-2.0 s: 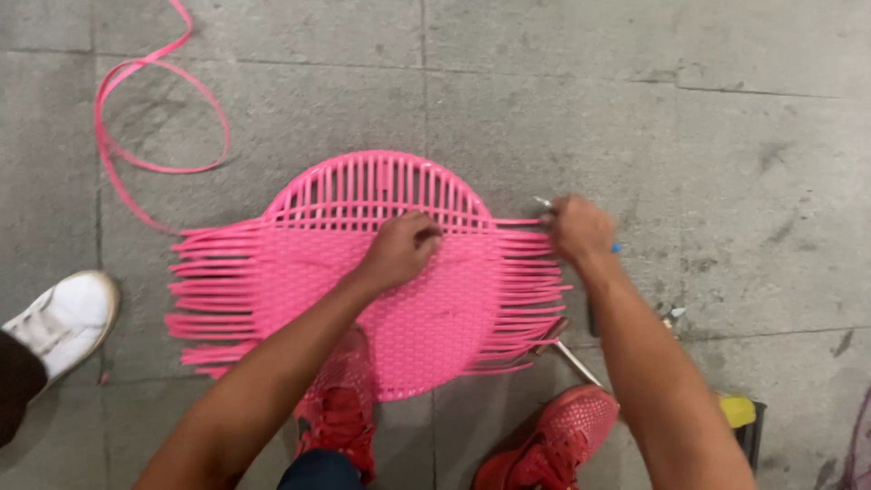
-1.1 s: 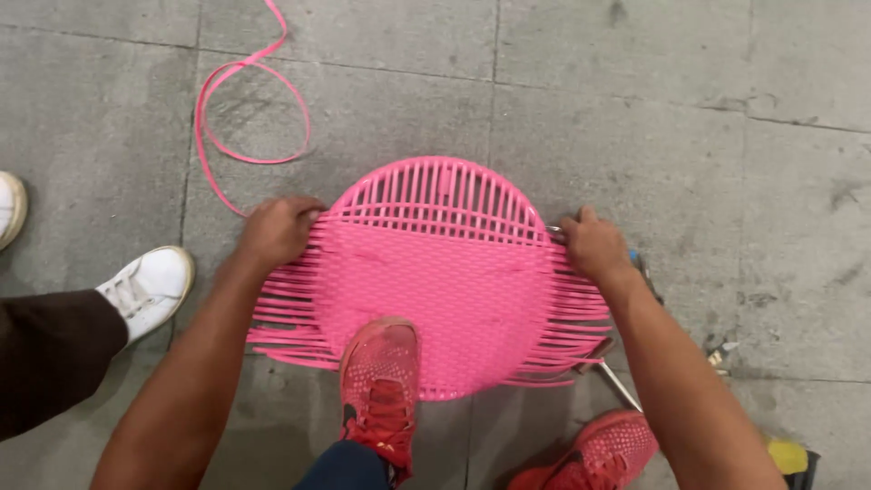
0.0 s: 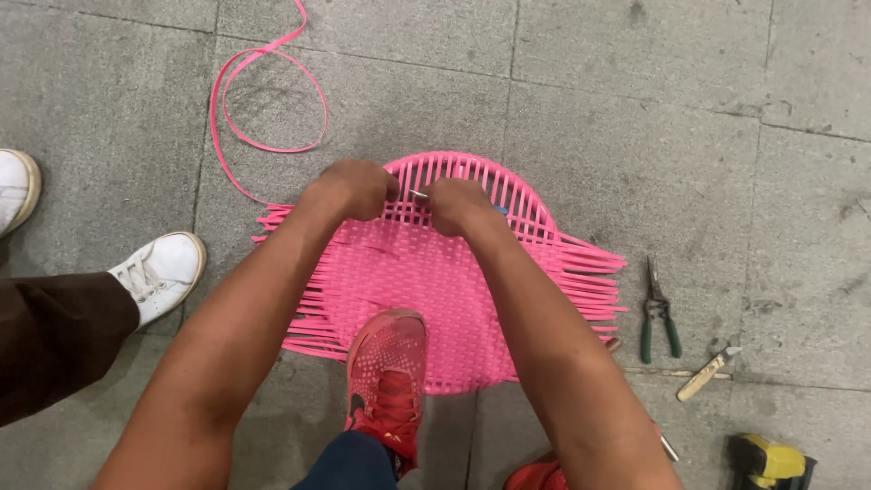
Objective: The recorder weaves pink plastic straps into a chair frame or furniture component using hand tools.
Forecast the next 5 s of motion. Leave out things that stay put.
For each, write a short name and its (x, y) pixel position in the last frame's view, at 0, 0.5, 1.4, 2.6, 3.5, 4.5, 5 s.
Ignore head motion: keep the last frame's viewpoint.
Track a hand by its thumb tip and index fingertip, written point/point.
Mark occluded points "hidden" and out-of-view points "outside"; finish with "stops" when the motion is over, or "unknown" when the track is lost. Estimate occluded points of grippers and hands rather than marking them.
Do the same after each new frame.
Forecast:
blue-handled metal weaving tool: (457, 203) (458, 205) (457, 208) (451, 210) (456, 221) (541, 226) (563, 264)
left hand: (370, 204)/(393, 201) (369, 206)/(394, 203) (369, 212)/(394, 211) (369, 209)/(390, 215) (378, 213)/(382, 211) (412, 240)/(449, 224) (421, 250)/(452, 224)
right hand: (446, 213)/(426, 209) (445, 214)/(432, 215) (431, 219)/(422, 220) (428, 220)/(414, 221) (443, 230)/(439, 229) (529, 236)/(512, 229) (608, 249)/(597, 229)

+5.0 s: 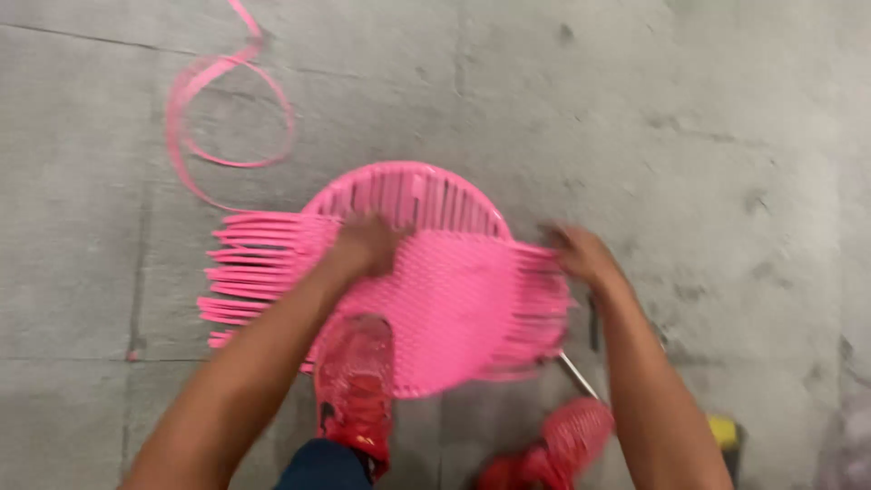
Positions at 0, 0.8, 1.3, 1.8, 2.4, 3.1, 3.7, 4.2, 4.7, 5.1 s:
long pink plastic strap: (176, 98) (164, 103) (118, 95) (142, 117) (194, 144) (193, 152) (179, 153) (186, 158) (199, 164) (205, 171)
blue-handled metal weaving tool: (517, 264) (555, 320) (302, 342) (270, 270) (414, 217) (405, 220) (393, 206) (426, 218) (394, 208) (408, 219)
green-handled snips: (595, 324) (530, 311) (258, 311) (252, 269) (394, 304) stops
left hand: (381, 261)/(410, 234) (201, 221)/(200, 209) (201, 230)/(201, 223) (204, 213)/(209, 211) (287, 198)/(288, 199) (305, 203)/(301, 200) (294, 206)/(281, 205) (276, 212)/(279, 209) (295, 210)/(295, 208) (289, 211)/(290, 210)
right hand: (556, 248)/(545, 231) (553, 297)/(536, 289) (266, 300)/(258, 312) (239, 267)/(261, 291) (358, 227)/(375, 236) (351, 212)/(360, 217) (349, 216)/(355, 220) (367, 213)/(374, 216) (356, 211)/(369, 216) (363, 208)/(380, 215)

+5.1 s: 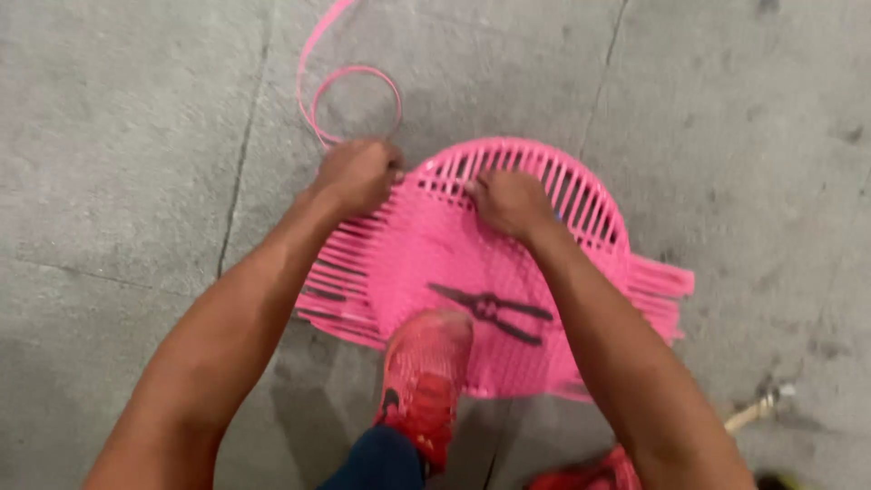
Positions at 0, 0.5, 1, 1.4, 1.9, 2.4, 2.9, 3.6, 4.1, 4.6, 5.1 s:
long pink plastic strap: (313, 120) (320, 118) (308, 114) (307, 109) (315, 103) (319, 112) (346, 101) (354, 120) (349, 127) (339, 127) (348, 127)
blue-handled metal weaving tool: (517, 206) (572, 220) (573, 216) (584, 221) (595, 226) (609, 226) (596, 232) (649, 324) (622, 248) (627, 258) (625, 225)
left hand: (388, 174)/(389, 171) (398, 177)/(394, 171) (384, 177)/(377, 168) (384, 174)/(376, 167) (382, 175)/(373, 168) (385, 171)/(380, 165) (464, 155)/(468, 148) (547, 266)/(562, 267) (534, 189)/(522, 188) (537, 187)/(529, 184) (559, 199)/(550, 198)
right hand: (469, 184)/(484, 193) (503, 193)/(514, 204) (524, 202)/(528, 210) (531, 205)/(535, 212) (558, 197)/(565, 208) (572, 198)/(578, 209) (573, 199)/(579, 202) (580, 317)/(584, 316) (577, 218)/(582, 225) (584, 223)/(588, 229) (579, 215)/(607, 221)

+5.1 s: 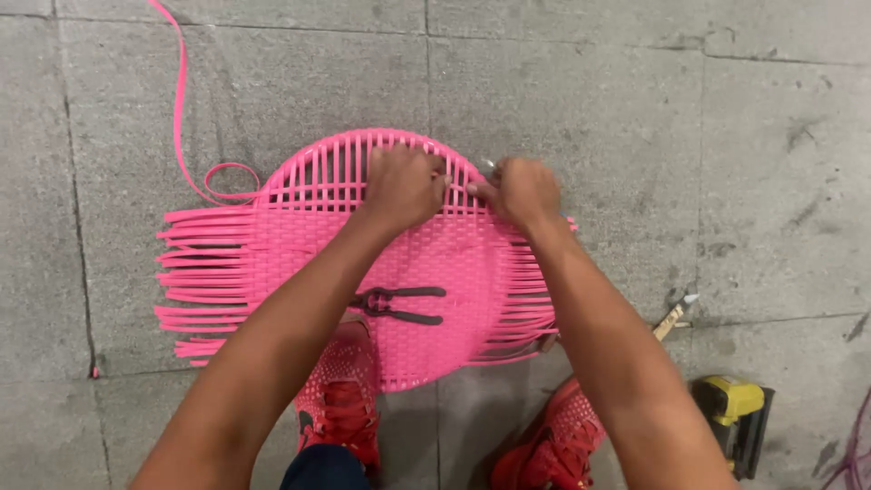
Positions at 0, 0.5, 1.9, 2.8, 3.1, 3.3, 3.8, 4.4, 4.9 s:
long pink plastic strap: (181, 163) (176, 160) (188, 163) (166, 129) (165, 99) (162, 113) (164, 83) (62, 100) outside
blue-handled metal weaving tool: (517, 184) (551, 212) hidden (438, 172) (349, 168) (347, 178) (350, 217) (293, 260) (229, 308)
green-handled snips: (378, 302) (378, 302) (378, 302) (378, 302) (378, 302) (378, 302) (378, 302) (397, 277) (193, 263)
left hand: (443, 176)/(437, 177) (424, 177)/(422, 173) (392, 192)/(415, 172) (360, 196)/(381, 188) (288, 175)/(288, 170) (276, 179)/(281, 177) (277, 188)/(285, 181) (123, 206)/(121, 199) (105, 224)/(108, 228)
right hand: (471, 186)/(501, 183) (497, 197)/(509, 203) (521, 182)/(503, 168) (441, 200)/(435, 194) (365, 190)/(333, 180) (357, 196)/(331, 189) (357, 225)/(342, 210) (390, 303)/(388, 282) (178, 269)/(159, 276)

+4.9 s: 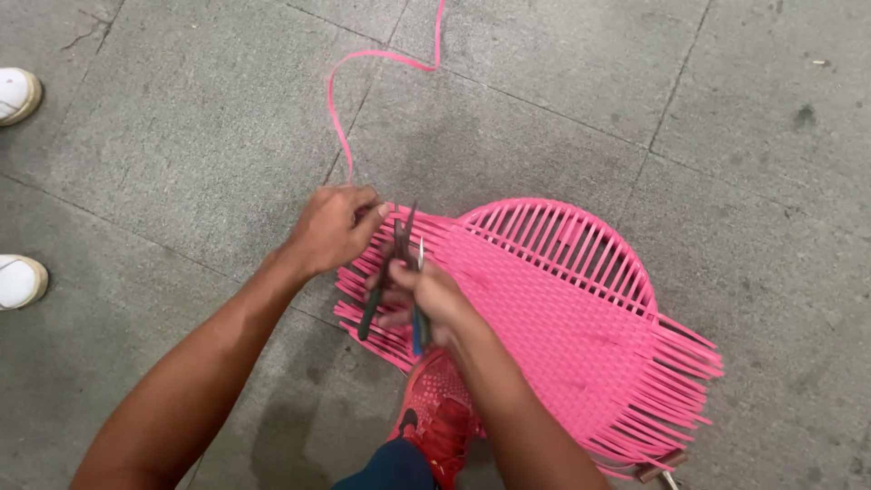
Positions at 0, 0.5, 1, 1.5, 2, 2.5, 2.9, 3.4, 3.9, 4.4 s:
long pink plastic strap: (332, 93) (312, 83) (428, 140) (474, 157) (380, 132) (384, 123) (401, 123) (399, 115) (421, 113) (448, 122)
blue-handled metal weaving tool: (419, 306) (583, 391) (480, 353) (513, 344) (513, 243) (503, 238) (510, 240) (527, 240) (565, 251) (638, 282)
green-handled snips: (399, 259) (531, 348) (562, 366) stops
left hand: (382, 208)/(375, 211) (358, 196)/(364, 164) (425, 244)/(454, 208) (478, 307)/(486, 293) (444, 197)/(450, 195) (454, 208)/(453, 206) (473, 214)/(460, 207) (464, 204)/(461, 203) (473, 209)/(463, 206) (478, 205)/(468, 203)
right hand: (402, 260)/(383, 259) (514, 350)/(533, 350) (458, 314)/(459, 286) (517, 292)/(495, 309) (502, 240)/(496, 232) (503, 234)/(502, 237) (507, 237)/(504, 234) (517, 232)/(520, 238) (526, 230)/(537, 240) (567, 251)/(577, 261)

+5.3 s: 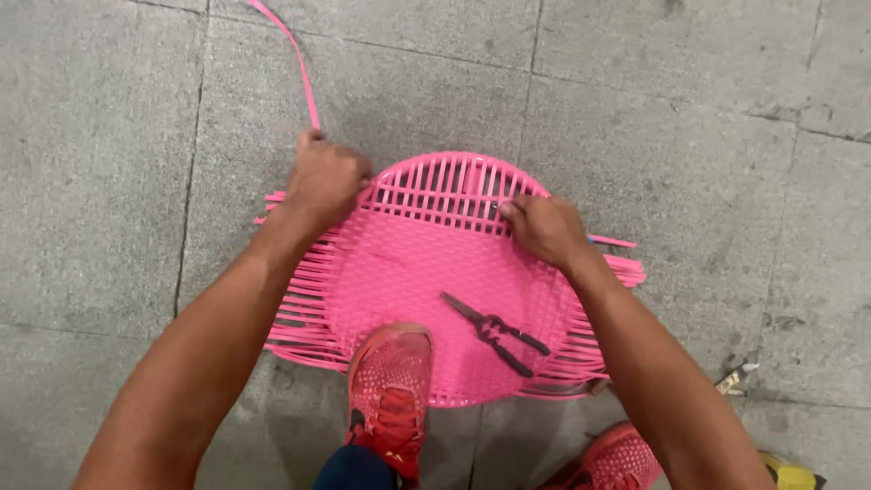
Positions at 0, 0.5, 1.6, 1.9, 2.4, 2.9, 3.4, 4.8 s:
long pink plastic strap: (308, 88) (227, 78) (183, 106) (238, 163) (315, 123) (353, 137) (346, 133) (347, 118)
blue-handled metal weaving tool: (547, 225) (612, 241) (594, 243) (602, 207) (669, 282) (626, 247) (628, 243) (648, 195)
left hand: (359, 180)/(357, 180) (345, 173)/(344, 171) (351, 179)/(343, 175) (352, 182)/(342, 176) (355, 175)/(351, 170) (578, 229)/(573, 225) (547, 213)/(541, 213) (431, 191)/(454, 171)
right hand: (511, 211)/(521, 219) (539, 213)/(555, 223) (543, 235)/(568, 238) (553, 229)/(582, 217) (619, 255)/(627, 258) (607, 239)/(614, 237) (566, 234)/(567, 231) (648, 212)/(632, 195)

